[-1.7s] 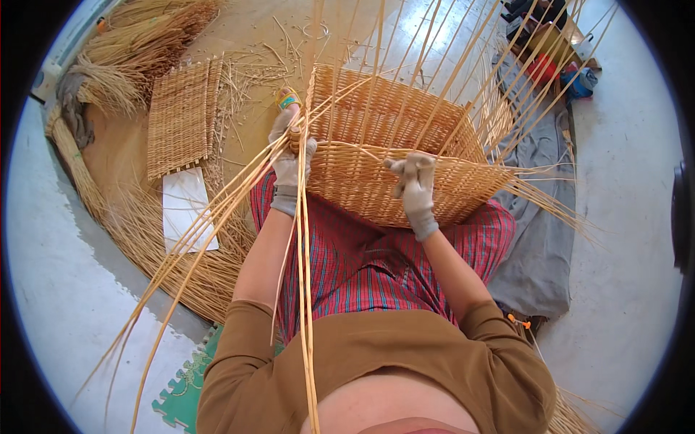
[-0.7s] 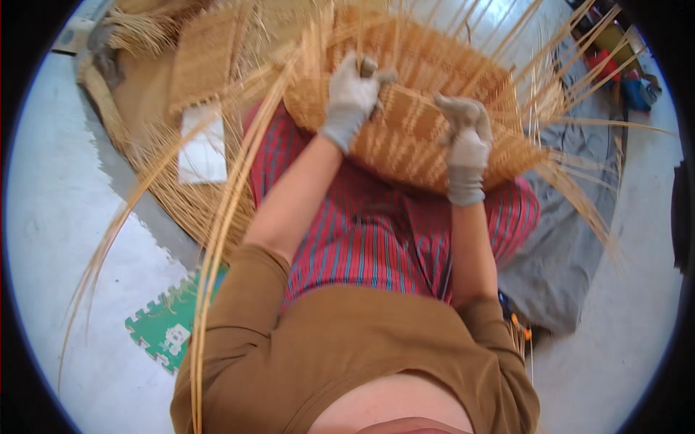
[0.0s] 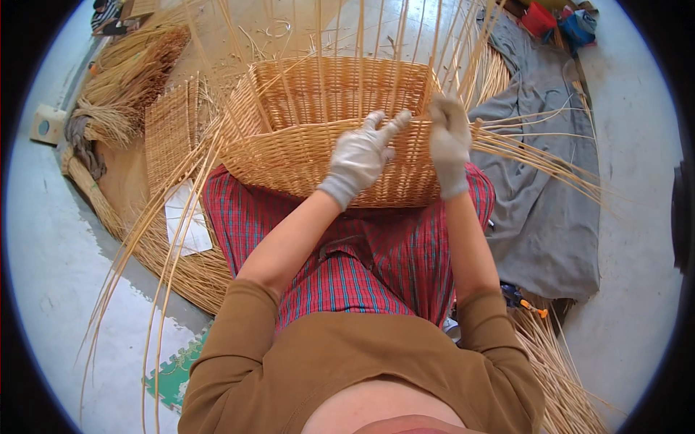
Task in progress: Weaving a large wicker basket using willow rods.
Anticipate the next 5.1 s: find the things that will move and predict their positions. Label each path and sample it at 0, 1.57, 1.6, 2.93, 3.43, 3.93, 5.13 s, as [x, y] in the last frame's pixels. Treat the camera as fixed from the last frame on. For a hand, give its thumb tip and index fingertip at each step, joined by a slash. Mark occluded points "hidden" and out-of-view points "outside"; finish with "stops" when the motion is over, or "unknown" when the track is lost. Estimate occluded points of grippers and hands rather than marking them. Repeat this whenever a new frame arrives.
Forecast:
large rectangular wicker basket: [337, 136] [365, 124] [365, 124] [349, 134] stops
thin willow rod: [426, 122] [509, 146] [510, 142] [365, 214] [341, 224] [267, 264] [273, 319]
left hand: [380, 143]/[406, 112] [451, 144]/[462, 117] [453, 144]/[463, 115] [349, 213]/[351, 218] [347, 242]/[351, 240] [201, 261]/[214, 255] [267, 295]/[261, 293]
right hand: [436, 112]/[440, 96] [520, 150]/[521, 150] [524, 144]/[524, 144] [388, 189]/[380, 199] [350, 195]/[340, 200] [289, 292]/[288, 290] [281, 301]/[283, 294]

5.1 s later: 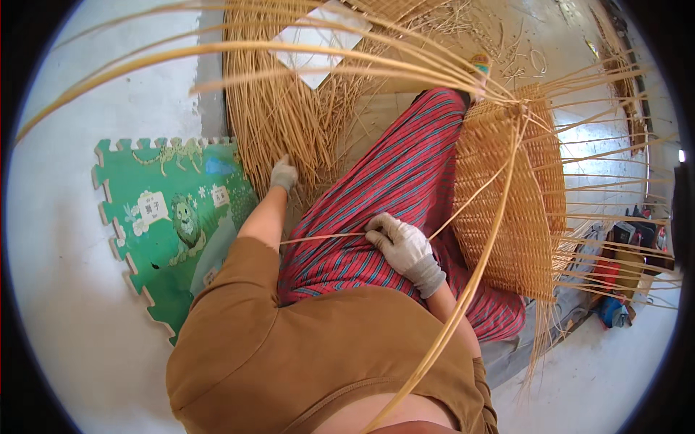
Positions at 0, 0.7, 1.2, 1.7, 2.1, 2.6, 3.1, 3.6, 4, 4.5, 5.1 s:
large rectangular wicker basket: [508, 195] [508, 195] [508, 195] [519, 197] [519, 199] [531, 218] [529, 203] [518, 191] [520, 197] [524, 196] [529, 205]
thin willow rod: [337, 235] hidden hidden hidden hidden hidden hidden hidden [385, 241] stops
long willow rod: hidden [490, 241] [540, 333] [548, 309] [549, 298] [545, 315] [561, 330] hidden hidden hidden hidden
left hand: [291, 167]/[286, 159] [487, 241]/[503, 238] [513, 283]/[518, 300] [533, 254]/[554, 242] [545, 276]/[541, 271] [543, 287]/[564, 285] [548, 278]/[552, 268] [561, 316]/[583, 306] [472, 142]/[473, 131] [498, 124]/[494, 100] [492, 112]/[493, 106]
right hand: [370, 235]/[373, 229] [467, 251]/[457, 237] [540, 332]/[543, 328] [547, 317]/[549, 315] [557, 293]/[559, 293] [556, 321]/[559, 316] [549, 287]/[572, 288] [550, 274]/[551, 279] [545, 280]/[555, 282] [441, 168]/[446, 157] [538, 177]/[544, 168]

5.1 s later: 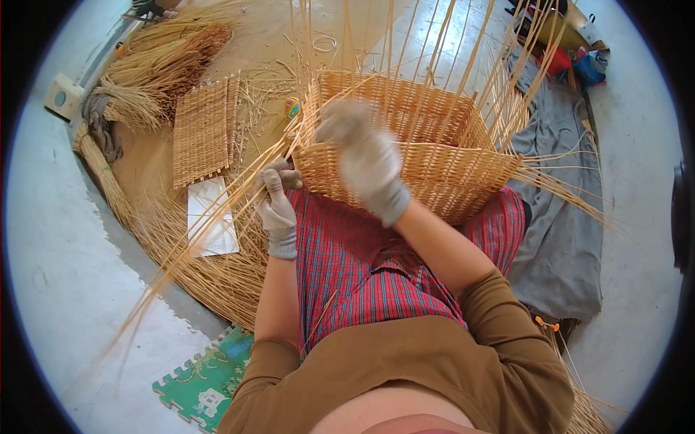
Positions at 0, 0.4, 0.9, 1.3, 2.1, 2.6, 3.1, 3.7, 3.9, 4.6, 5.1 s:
large rectangular wicker basket: [404, 152] [413, 156] [413, 145] [413, 145] [414, 165] [406, 164] [403, 162] [420, 161] [418, 161] [396, 152] [399, 154]
left hand: [278, 171]/[283, 159] [355, 164]/[344, 130] [348, 167]/[352, 144] [381, 144]/[383, 130] [379, 134]/[385, 113] [379, 166]/[399, 127] [428, 172]/[442, 135] [464, 187]/[482, 163] [417, 184]/[422, 168] [311, 144]/[283, 117] [323, 131]/[311, 118]
right hand: [351, 152]/[341, 144] [368, 82]/[363, 57] [374, 130]/[372, 116] [400, 152]/[414, 128] [408, 145]/[415, 122] [442, 94]/[450, 62] [505, 142]/[515, 127] [527, 219]/[529, 207] [462, 215]/[460, 204] [311, 205]/[306, 197] [357, 60]/[355, 39]

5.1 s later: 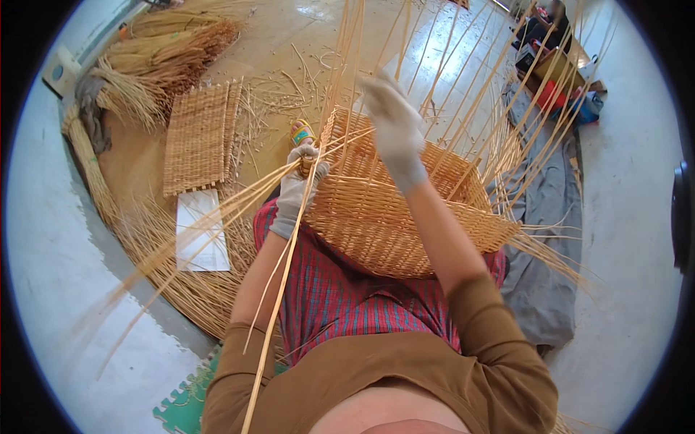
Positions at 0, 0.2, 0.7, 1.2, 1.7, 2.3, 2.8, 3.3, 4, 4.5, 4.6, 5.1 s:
large rectangular wicker basket: [402, 197] [396, 201] [405, 192] [410, 200] [413, 201] [398, 199] [397, 202] [389, 192] [393, 201] [402, 215] [401, 211] [408, 221]
left hand: [329, 167]/[319, 152] [318, 166]/[301, 147] [340, 192]/[332, 169] [361, 169]/[356, 172] [403, 214]/[413, 175] [441, 180]/[433, 170] [442, 220]/[464, 188] [479, 227]/[497, 206] [293, 213]/[279, 203] [300, 222]/[287, 209] [294, 215]/[287, 206] [292, 217]/[290, 197]
right hand: [377, 104]/[379, 81] [390, 111]/[414, 75] [424, 205]/[418, 199] [408, 123]/[427, 96] [441, 156]/[443, 132] [480, 206]/[473, 195] [486, 171]/[492, 154] [516, 209]/[528, 195] [489, 229]/[498, 213] [414, 244]/[412, 233] [372, 226]/[369, 210] [316, 142]/[339, 137]

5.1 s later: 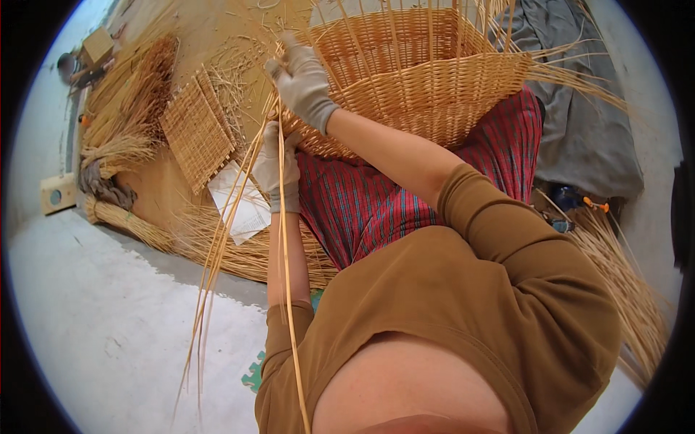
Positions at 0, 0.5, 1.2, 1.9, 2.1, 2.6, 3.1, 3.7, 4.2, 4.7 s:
left hand: [288, 138]/[273, 122] [298, 137]/[270, 125] [297, 132]/[279, 120] [325, 90]/[323, 80] [349, 90]/[343, 62] [377, 105]/[371, 72] [388, 59]/[371, 73] [421, 97]/[425, 55] [464, 80]/[473, 41] [465, 53]/[455, 40]
right hand: [258, 65]/[284, 48] [239, 75]/[240, 29] [352, 65]/[340, 77] [425, 84]/[419, 80] [383, 73]/[376, 43] [421, 95]/[422, 72] [459, 76]/[450, 61] [445, 19]/outside [502, 16]/outside [496, 36]/[500, 26]

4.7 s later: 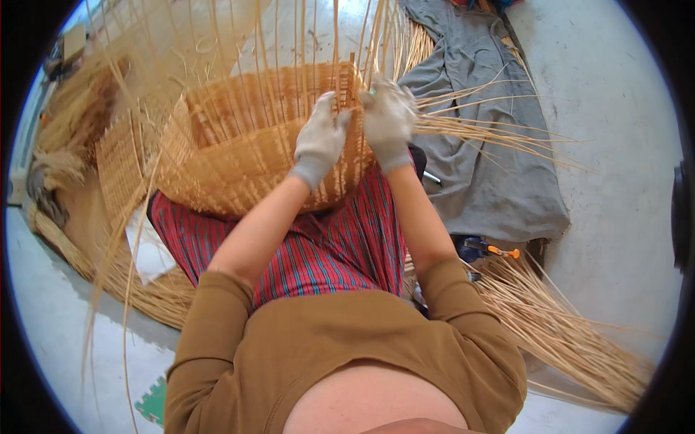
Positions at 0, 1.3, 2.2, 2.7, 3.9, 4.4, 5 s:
large rectangular wicker basket: [263, 141] [239, 142] [265, 137] [267, 138] [275, 136] [268, 139] [264, 135]
left hand: [339, 109]/[333, 96] [190, 176]/[176, 152] [229, 129]/[230, 143] [266, 156]/[276, 124] [227, 175]/[217, 166] [179, 186]/[178, 174] [180, 184]/[178, 173]
right hand: [369, 88]/[376, 77] [231, 156]/[226, 155] [233, 91]/[216, 65] [307, 85]/[316, 56] [350, 148]/[351, 132] [189, 139]/[182, 105] [214, 178]/[200, 175]

